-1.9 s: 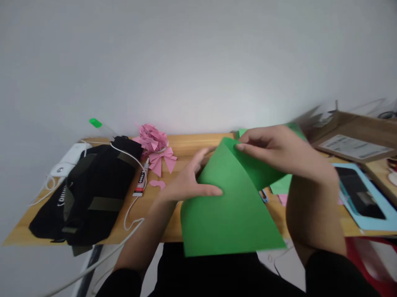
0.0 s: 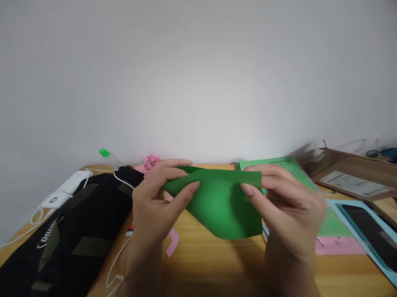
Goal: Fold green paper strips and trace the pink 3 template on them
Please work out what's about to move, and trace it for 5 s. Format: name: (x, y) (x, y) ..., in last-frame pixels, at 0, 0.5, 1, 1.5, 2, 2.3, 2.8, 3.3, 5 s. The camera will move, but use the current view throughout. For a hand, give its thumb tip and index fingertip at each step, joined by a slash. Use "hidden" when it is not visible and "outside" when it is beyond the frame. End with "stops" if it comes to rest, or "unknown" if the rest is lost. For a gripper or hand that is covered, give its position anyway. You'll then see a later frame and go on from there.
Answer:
green paper sheet: (220, 200) (222, 214) (221, 216) (223, 222) (221, 223) (223, 223) (223, 226) (223, 223) (224, 218)
left hand: (196, 179)/(190, 181) (215, 199)/(225, 198) (217, 202)/(224, 188) (217, 199)/(228, 195) (219, 201)/(222, 204) (218, 201)/(223, 204) (218, 200)/(223, 207) stops
right hand: (241, 187)/(244, 190) (224, 200)/(220, 201) (227, 207)/(227, 215) (227, 211)/(228, 224) unknown

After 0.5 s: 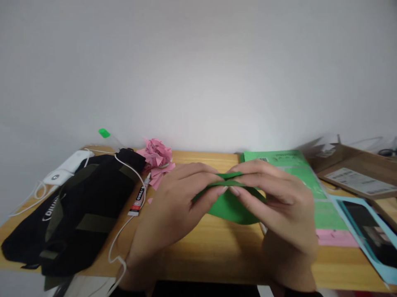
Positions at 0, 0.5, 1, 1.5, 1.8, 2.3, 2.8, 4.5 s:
green paper sheet: (231, 203) (231, 206) (234, 212) (232, 213) (233, 213) (233, 216) (233, 213) (234, 208)
left hand: (224, 187)/(235, 188) (228, 191)/(238, 176) (229, 188)/(242, 184) (230, 190)/(235, 193) (230, 190)/(235, 193) (230, 188)/(235, 197) (229, 188)/(234, 196) (227, 189)/(230, 198)
right hand: (233, 189)/(230, 189) (237, 197)/(238, 204) (237, 200)/(239, 214) unknown

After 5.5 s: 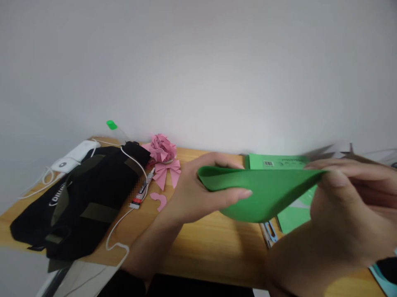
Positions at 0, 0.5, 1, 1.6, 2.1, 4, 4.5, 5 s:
green paper sheet: (257, 191) (254, 193) (255, 198) (268, 222) (264, 222) (272, 227) (285, 236) (276, 232)
left hand: (251, 194)/(240, 174) (238, 176)/(239, 167) (239, 173)/(241, 169) (238, 186)/(233, 152) (227, 175)/(231, 160) (236, 186)/(225, 194) (228, 181)/(224, 184) (217, 161)/(208, 174)
right hand: (316, 167)/(336, 169) (321, 167)/(347, 164) (317, 166)/(342, 163) (316, 163)/(333, 165) (317, 163)/(334, 164) (320, 178)/(343, 179) (342, 177)/(369, 178) (336, 176)/(359, 177)

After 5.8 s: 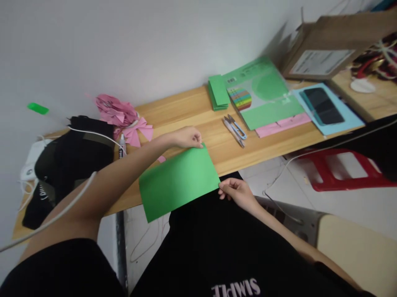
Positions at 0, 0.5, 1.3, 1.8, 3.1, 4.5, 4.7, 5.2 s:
green paper sheet: (179, 181) (179, 176) (179, 171) (181, 173) (181, 173) (186, 174) stops
left hand: (201, 147)/(197, 148) (215, 172)/(211, 156) (208, 164)/(208, 150) (219, 176)/(209, 148) (214, 172)/(208, 150) (171, 182)/(155, 158) stops
right hand: (216, 185)/(222, 190) (215, 183)/(220, 189) (217, 182)/(221, 189) (215, 183)/(222, 189) (212, 155)/(208, 147) (214, 155)/(209, 147) (213, 155)/(208, 147) (193, 154)/(193, 145)

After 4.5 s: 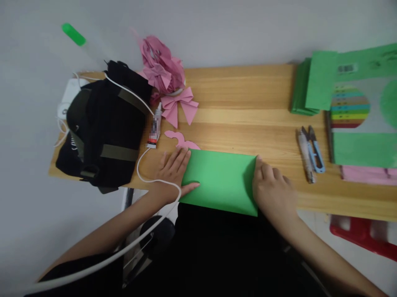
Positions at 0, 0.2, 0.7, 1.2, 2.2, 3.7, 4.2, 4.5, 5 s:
green paper sheet: (218, 181) (217, 181) (218, 181) (242, 190) (258, 156) (255, 156) (268, 165) (268, 190) (263, 122)
pink paper 3 template: (181, 139) (181, 139) (181, 139) (181, 139) (210, 136) (219, 157) stops
left hand: (198, 182)/(189, 150) (197, 181)/(188, 149) (196, 181)/(187, 150) (190, 174)/(184, 151) (202, 147)/(209, 136) unknown
right hand: (262, 174)/(257, 158) (261, 174)/(256, 158) (236, 161)/(238, 148) (260, 169)/(261, 172) (287, 152)/(288, 144) (282, 150)/(279, 158) (317, 152)/(310, 151) (352, 124)/(335, 125) (346, 81)/(320, 91)

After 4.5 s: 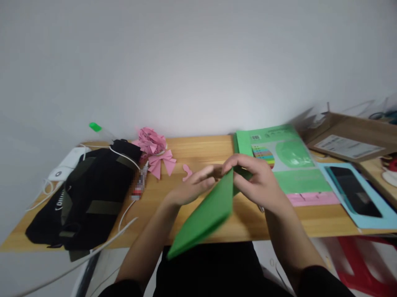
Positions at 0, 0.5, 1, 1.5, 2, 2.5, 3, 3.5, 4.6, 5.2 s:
green paper sheet: (208, 213) (208, 173) (215, 185) (216, 183) (232, 187) (239, 175) (255, 197) (247, 227) (213, 132) (210, 181)
left hand: (221, 180)/(224, 170) (192, 177)/(195, 170) (195, 176)/(192, 170) (207, 179)/(205, 175) (220, 186)/(224, 187) (235, 149)/(240, 149) (274, 142)/(282, 165) (293, 143)/(296, 166) (203, 53)/(200, 61) (227, 83)/(216, 95)
right hand: (233, 174)/(226, 175) (229, 156)/(229, 157) (240, 163)/(232, 155) (242, 164)/(240, 161) (267, 161)/(265, 174) (255, 164)/(246, 167) (271, 158)/(262, 163) (292, 160)/(282, 159) (252, 136)/(257, 111) (237, 164)/(223, 160)

